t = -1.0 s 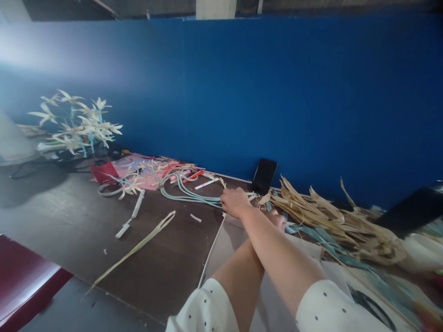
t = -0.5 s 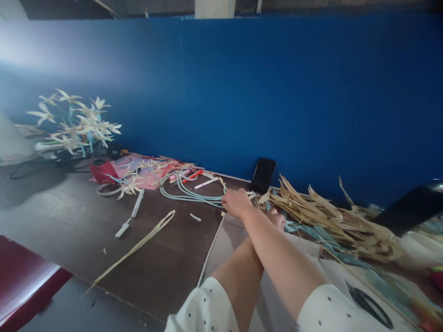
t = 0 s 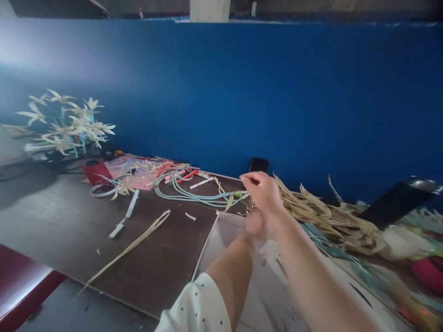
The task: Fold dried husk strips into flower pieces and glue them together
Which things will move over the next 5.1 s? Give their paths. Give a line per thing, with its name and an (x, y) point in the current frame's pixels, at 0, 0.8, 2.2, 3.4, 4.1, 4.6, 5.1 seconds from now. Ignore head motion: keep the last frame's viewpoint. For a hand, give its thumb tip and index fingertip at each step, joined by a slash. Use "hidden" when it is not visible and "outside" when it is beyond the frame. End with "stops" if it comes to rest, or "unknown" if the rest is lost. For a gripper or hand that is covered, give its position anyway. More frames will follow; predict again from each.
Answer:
small dried husk strip: (244, 178) (278, 204) (277, 202) (276, 201) stops
left hand: (274, 216)/(274, 219) (265, 203)/(266, 204) (276, 204)/(276, 206) (272, 203)/(272, 202) (272, 206)/(272, 207) stops
right hand: (244, 177)/(241, 179) (295, 202)/(291, 203) (282, 201)/(277, 204) (281, 203)/(276, 207) (280, 202)/(275, 204) (277, 203)/(273, 205) (277, 205)/(272, 205)

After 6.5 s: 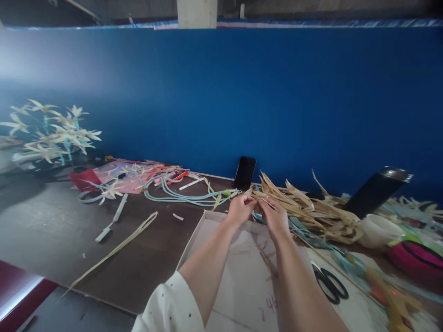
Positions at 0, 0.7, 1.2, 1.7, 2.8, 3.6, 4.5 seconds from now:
left hand: (256, 201)/(256, 204) (258, 202)/(258, 203) (256, 202)/(257, 204) (255, 206)/(255, 207) (259, 205)/(259, 208) (257, 202)/(257, 204) (243, 195)/(244, 196)
right hand: (261, 199)/(258, 200) (262, 198)/(260, 202) (261, 199)/(259, 203) (261, 202)/(260, 205) (263, 198)/(262, 202) (263, 197)/(261, 197) (274, 196)/(273, 199)

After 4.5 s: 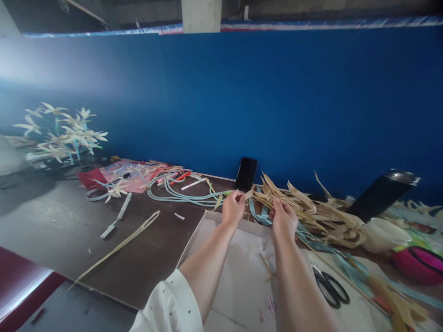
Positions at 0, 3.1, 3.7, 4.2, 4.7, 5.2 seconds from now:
left hand: (244, 196)/(245, 197) (254, 215)/(258, 214) (250, 204)/(250, 204) (261, 198)/(260, 197) (249, 192)/(249, 194) (252, 205)/(254, 204)
right hand: (274, 197)/(274, 200) (269, 198)/(268, 202) (274, 197)/(273, 200) (272, 196)/(272, 200) (266, 197)/(265, 200) (261, 200)/(261, 200)

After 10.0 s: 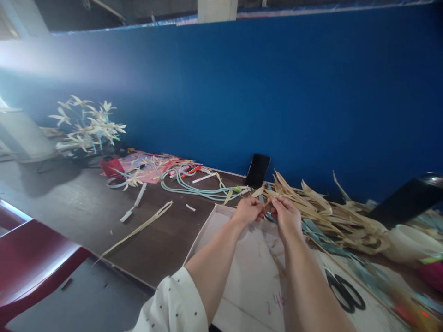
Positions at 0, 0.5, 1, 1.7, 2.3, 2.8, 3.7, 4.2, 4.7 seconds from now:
right hand: (271, 197)/(270, 199) (274, 197)/(272, 198) (274, 197)/(272, 198) (275, 196)/(275, 199) (278, 196)/(279, 200) (278, 196)/(277, 199) stops

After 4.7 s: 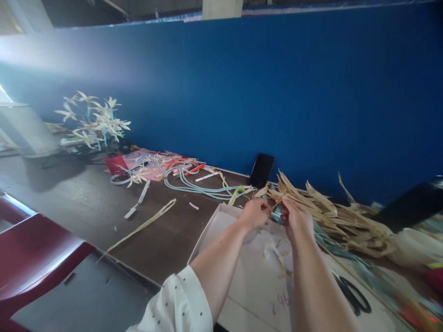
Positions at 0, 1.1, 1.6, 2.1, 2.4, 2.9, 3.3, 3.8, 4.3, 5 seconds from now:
left hand: (269, 211)/(270, 213) (271, 212)/(271, 214) (274, 214)/(275, 213) (282, 212)/(276, 208) (280, 215)/(276, 209) (276, 212)/(273, 209) (275, 209)/(273, 211) (275, 210)/(272, 212) (278, 209)/(275, 206) (275, 207)/(275, 211)

